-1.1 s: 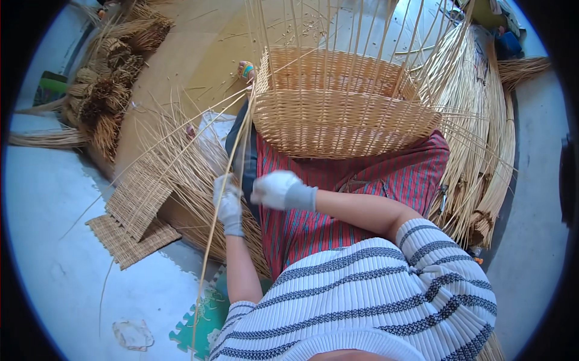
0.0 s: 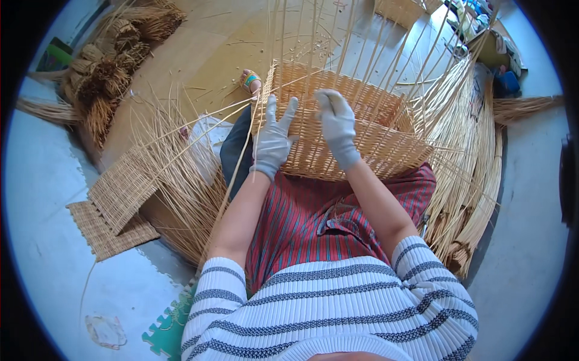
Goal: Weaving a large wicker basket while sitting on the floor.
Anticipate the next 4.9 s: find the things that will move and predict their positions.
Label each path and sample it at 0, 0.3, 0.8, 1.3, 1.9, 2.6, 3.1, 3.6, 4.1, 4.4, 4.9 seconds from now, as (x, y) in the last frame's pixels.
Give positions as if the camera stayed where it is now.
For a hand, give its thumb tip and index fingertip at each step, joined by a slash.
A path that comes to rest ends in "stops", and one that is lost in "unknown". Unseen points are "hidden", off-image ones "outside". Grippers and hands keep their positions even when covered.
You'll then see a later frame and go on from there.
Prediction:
large wicker basket: (339, 122) (335, 120) (341, 123) (342, 124) (333, 121) (331, 122) (327, 119) (329, 119) (332, 118) (336, 119) (343, 122)
long wicker strand: (226, 194) (226, 194) (226, 194) (226, 194) (226, 194) (257, 189) (257, 170) (252, 182) (242, 162) stops
left hand: (297, 140)/(293, 103) (293, 133)/(295, 103) (335, 133)/(343, 114) (340, 139)/(339, 108) (365, 134)/(380, 122) (265, 114)/(254, 104) (275, 104)/(264, 94) (275, 98)/(261, 94) (314, 131)/(319, 104) (345, 138)/(355, 115) (326, 117)/(322, 110)
right hand: (320, 97)/(320, 89) (350, 89)/(354, 80) (398, 118)/(405, 112) (382, 82)/(381, 71) (408, 154)/(418, 143) (245, 154)/(238, 141) (358, 107)/(349, 106) (313, 63)/(338, 35) (335, 72)/(339, 51) (378, 123)/(386, 113) (351, 140)/(349, 129)

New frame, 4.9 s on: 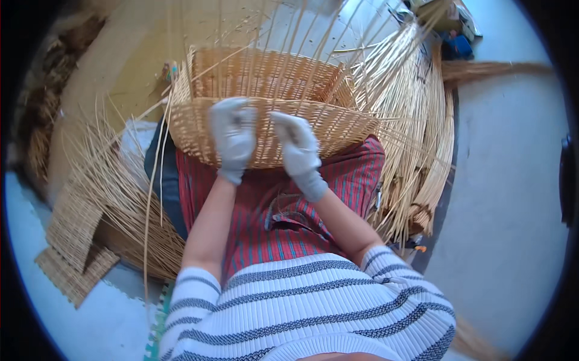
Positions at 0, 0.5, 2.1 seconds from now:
large wicker basket: (270, 106) (270, 107) (257, 103)
long wicker strand: (151, 185) (158, 103) hidden
left hand: (248, 106)/(243, 99) (164, 103)/(167, 103) (258, 118)/(268, 94)
right hand: (281, 127)/(277, 115) (183, 50)/(213, 47) (292, 55)/(308, 34)

